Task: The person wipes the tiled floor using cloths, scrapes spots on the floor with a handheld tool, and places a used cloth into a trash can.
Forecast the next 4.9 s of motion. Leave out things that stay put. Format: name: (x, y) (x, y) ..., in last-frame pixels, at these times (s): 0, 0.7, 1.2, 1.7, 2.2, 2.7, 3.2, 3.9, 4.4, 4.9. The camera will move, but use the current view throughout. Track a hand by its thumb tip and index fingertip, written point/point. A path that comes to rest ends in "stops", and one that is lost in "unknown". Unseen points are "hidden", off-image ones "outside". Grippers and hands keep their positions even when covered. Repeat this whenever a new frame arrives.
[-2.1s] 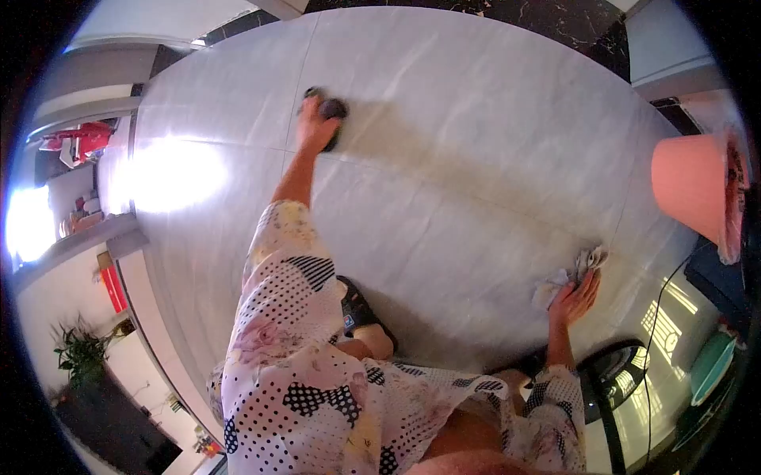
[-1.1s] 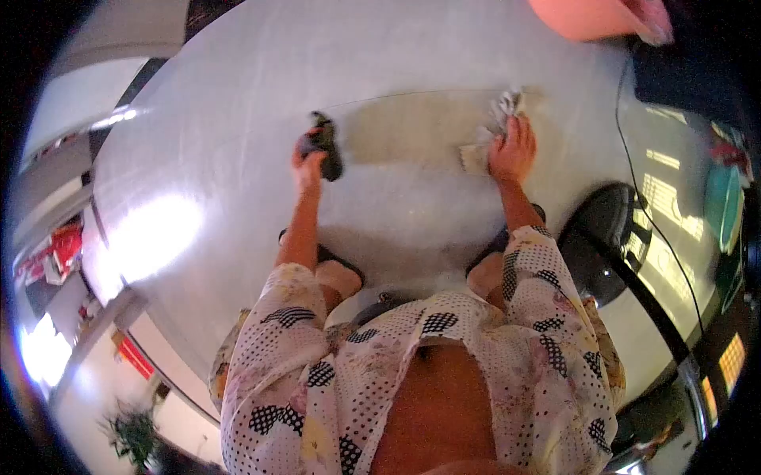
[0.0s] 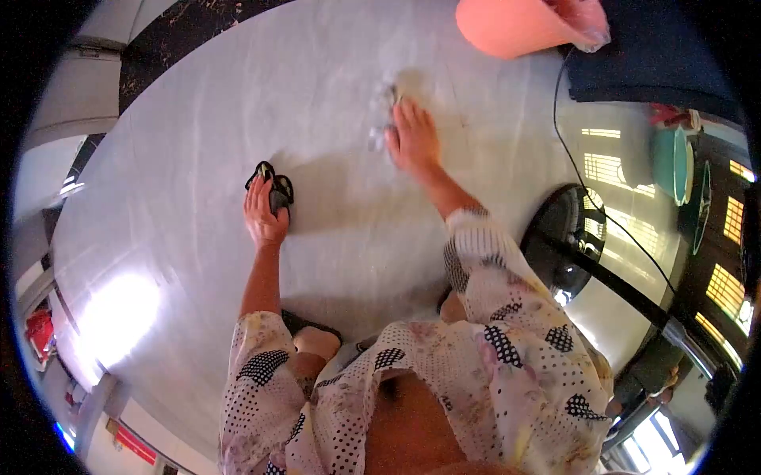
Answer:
dark gray cloth: (272, 190) (269, 190) (267, 189) (266, 188) (263, 181) (258, 150) (383, 241) (359, 259) (364, 266) (372, 297)
white cloth: (388, 115) (407, 131) (393, 166) (445, 46) outside (424, 119) (438, 207) (451, 208) (480, 201) (493, 177)
left hand: (276, 206)/(270, 180) (275, 206)/(266, 182) (274, 207)/(266, 183) (272, 205)/(264, 182) (271, 202)/(259, 174) (268, 166)/(257, 143) (380, 244)/(374, 225) (361, 265)/(353, 247) (364, 282)/(363, 262) (367, 308)/(380, 300)
right hand: (391, 132)/(398, 107) (396, 119)/(410, 88) (406, 203)/(398, 171) (468, 44)/(463, 25) outside (418, 155)/(414, 128) (445, 200)/(439, 188) (455, 221)/(452, 204) (470, 221)/(474, 203) (481, 198)/(491, 180)

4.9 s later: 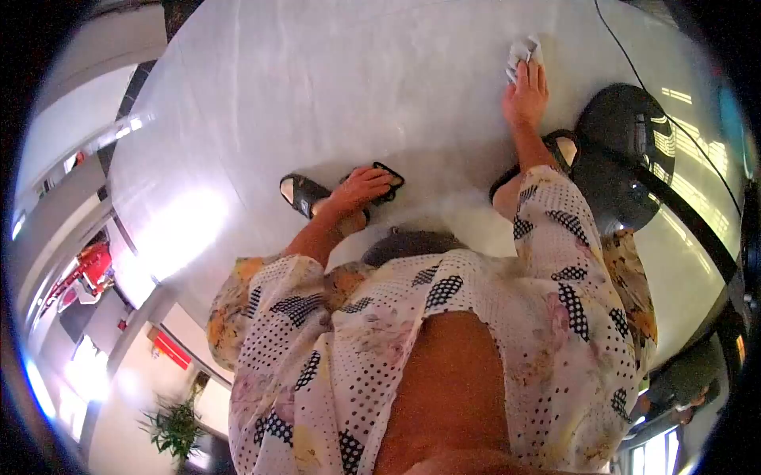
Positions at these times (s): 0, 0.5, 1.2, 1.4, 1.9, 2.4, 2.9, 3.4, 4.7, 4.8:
dark gray cloth: (377, 185) (433, 80) (417, 148) (432, 97) (419, 108) (413, 120) (418, 134) (419, 127) (412, 58) (413, 63)
left hand: (370, 197)/(385, 189) (422, 86)/(439, 82) (415, 160)/(434, 148) (422, 105)/(443, 95) (408, 118)/(429, 102) (407, 112)/(425, 101) (414, 136)/(430, 125) (414, 128)/(431, 117) (410, 70)/(422, 57) (410, 76)/(422, 62)
right hand: (512, 84)/(522, 62) (519, 94)/(530, 72) (518, 98)/(529, 75) stops

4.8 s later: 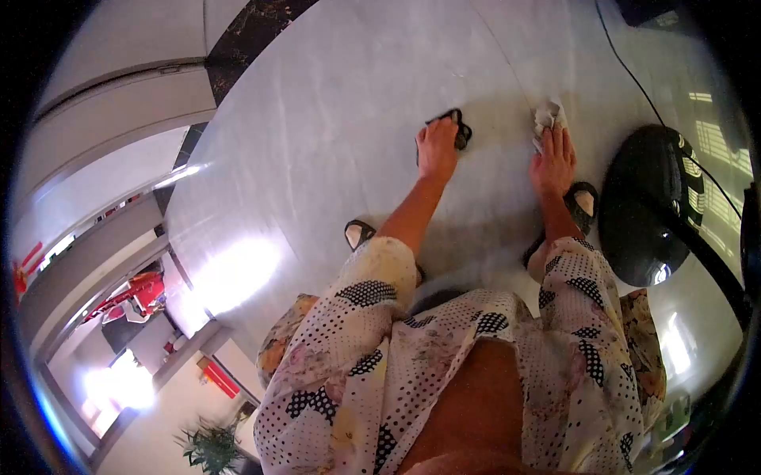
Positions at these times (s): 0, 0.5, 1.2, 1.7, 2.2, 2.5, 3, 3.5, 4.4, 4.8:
dark gray cloth: (447, 132) (334, 148) (483, 117) (452, 91) (458, 108) (448, 123) (436, 111) (459, 122) (465, 157) (463, 168)
left hand: (446, 144)/(455, 130) (332, 146)/(322, 134) (479, 115)/(479, 96) (447, 106)/(457, 88) (453, 115)/(463, 104) (442, 133)/(453, 117) (427, 127)/(440, 106) (451, 136)/(466, 122) (461, 168)/(474, 151) (462, 178)/(472, 163)

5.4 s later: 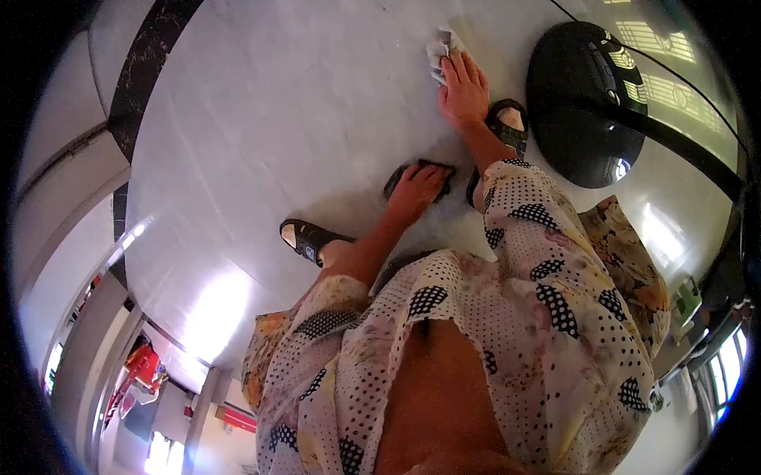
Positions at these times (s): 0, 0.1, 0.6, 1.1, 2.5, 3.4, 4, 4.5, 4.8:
dark gray cloth: (420, 180) (428, 156) (346, 125) (347, 138) (360, 111) (358, 130) (384, 191) (399, 103) (305, 140)
left hand: (431, 190)/(442, 176) (440, 165)/(450, 154) (331, 124)/(326, 116) (367, 162)/(358, 135) (382, 131)/(374, 112) (383, 148)/(370, 129) (393, 213)/(389, 201) (413, 115)/(403, 103) (312, 153)/(303, 149)

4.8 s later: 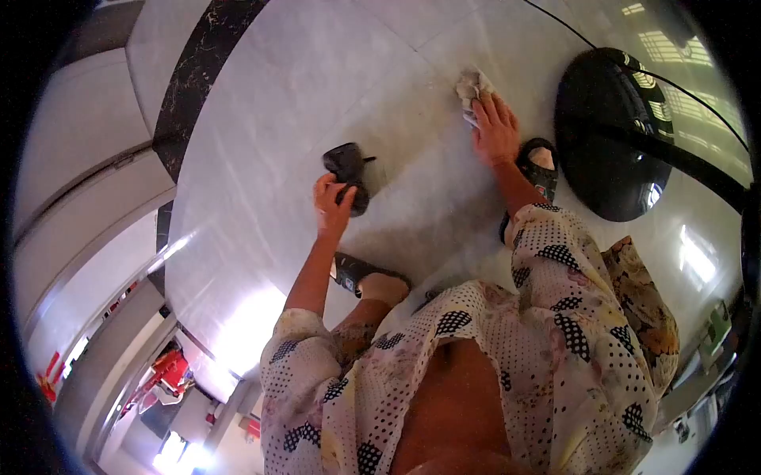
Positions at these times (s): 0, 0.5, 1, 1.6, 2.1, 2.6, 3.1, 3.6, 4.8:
dark gray cloth: (347, 177) (409, 104) (339, 148) (340, 149) stops
white cloth: (474, 95) (475, 91) (445, 69) (376, 71) (360, 65) (434, 118) (440, 55) hidden hidden
left hand: (353, 190)/(345, 186) (415, 105)/(403, 100) (342, 149)/(332, 146) (345, 152)/(339, 153) stops
right hand: (481, 127)/(477, 101) (479, 123)/(476, 99) (453, 82)/(451, 60) (371, 82)/(364, 60) (367, 115)/(354, 97) (423, 124)/(434, 121) (445, 19)/(436, 37) unknown

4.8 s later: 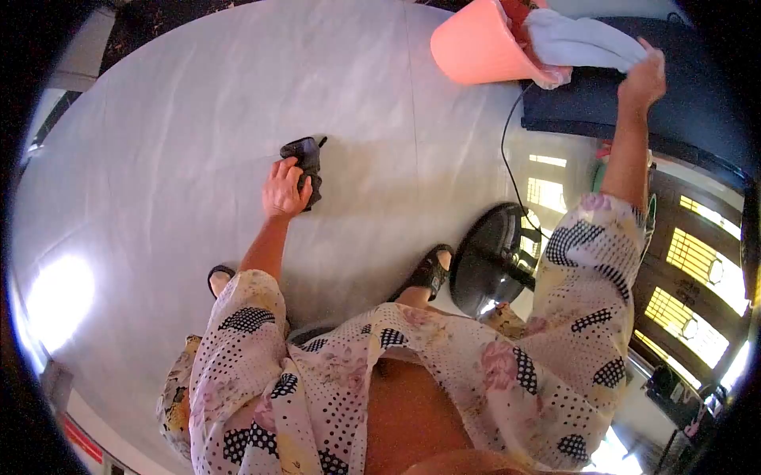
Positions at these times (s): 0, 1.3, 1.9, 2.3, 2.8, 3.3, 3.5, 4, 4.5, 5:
dark gray cloth: (303, 170) (330, 169) (389, 114) (465, 57) (259, 152) (349, 53) (396, 100) (366, 196) (302, 197) (273, 209)
white cloth: (583, 42) (439, 171) (441, 171) (439, 171) (443, 170) (442, 174) (442, 174) (412, 165) (367, 208) (361, 212)
left hand: (305, 178)/(298, 173) (324, 143)/(325, 145) (533, 4)/outside outside (270, 153)/(233, 127) (359, 52)/(356, 28) (406, 93)/(418, 75) (365, 198)/(384, 183) (300, 188)/(312, 169) (260, 204)/(261, 166)
right hand: (655, 54)/(640, 36) (425, 195)/(434, 177) (427, 198)/(435, 180) (427, 195)/(437, 177) (430, 196)/(438, 179) (429, 199)/(437, 184) (429, 199)/(437, 184) (407, 194)/(409, 180) (364, 236)/(363, 222) (351, 235)/(357, 211)

